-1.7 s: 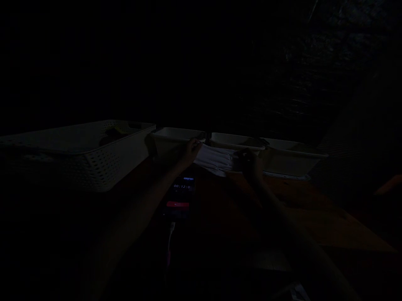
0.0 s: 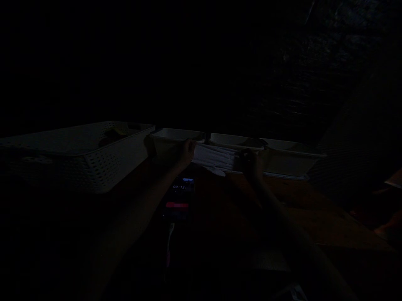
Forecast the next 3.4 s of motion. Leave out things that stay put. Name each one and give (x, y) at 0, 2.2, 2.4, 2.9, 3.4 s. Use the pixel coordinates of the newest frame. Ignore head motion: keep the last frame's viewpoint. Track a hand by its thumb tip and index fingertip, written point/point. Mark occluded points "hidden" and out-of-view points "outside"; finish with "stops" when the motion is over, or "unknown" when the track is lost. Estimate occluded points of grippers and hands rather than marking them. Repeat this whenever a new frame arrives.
white pleated face mask: (214, 157) (216, 168) (217, 167) (211, 164) (223, 166)
left hand: (195, 143)/(195, 146) (206, 172)/(212, 165) (208, 170)/(212, 165) (211, 170)/(212, 164) (206, 164)/(214, 161)

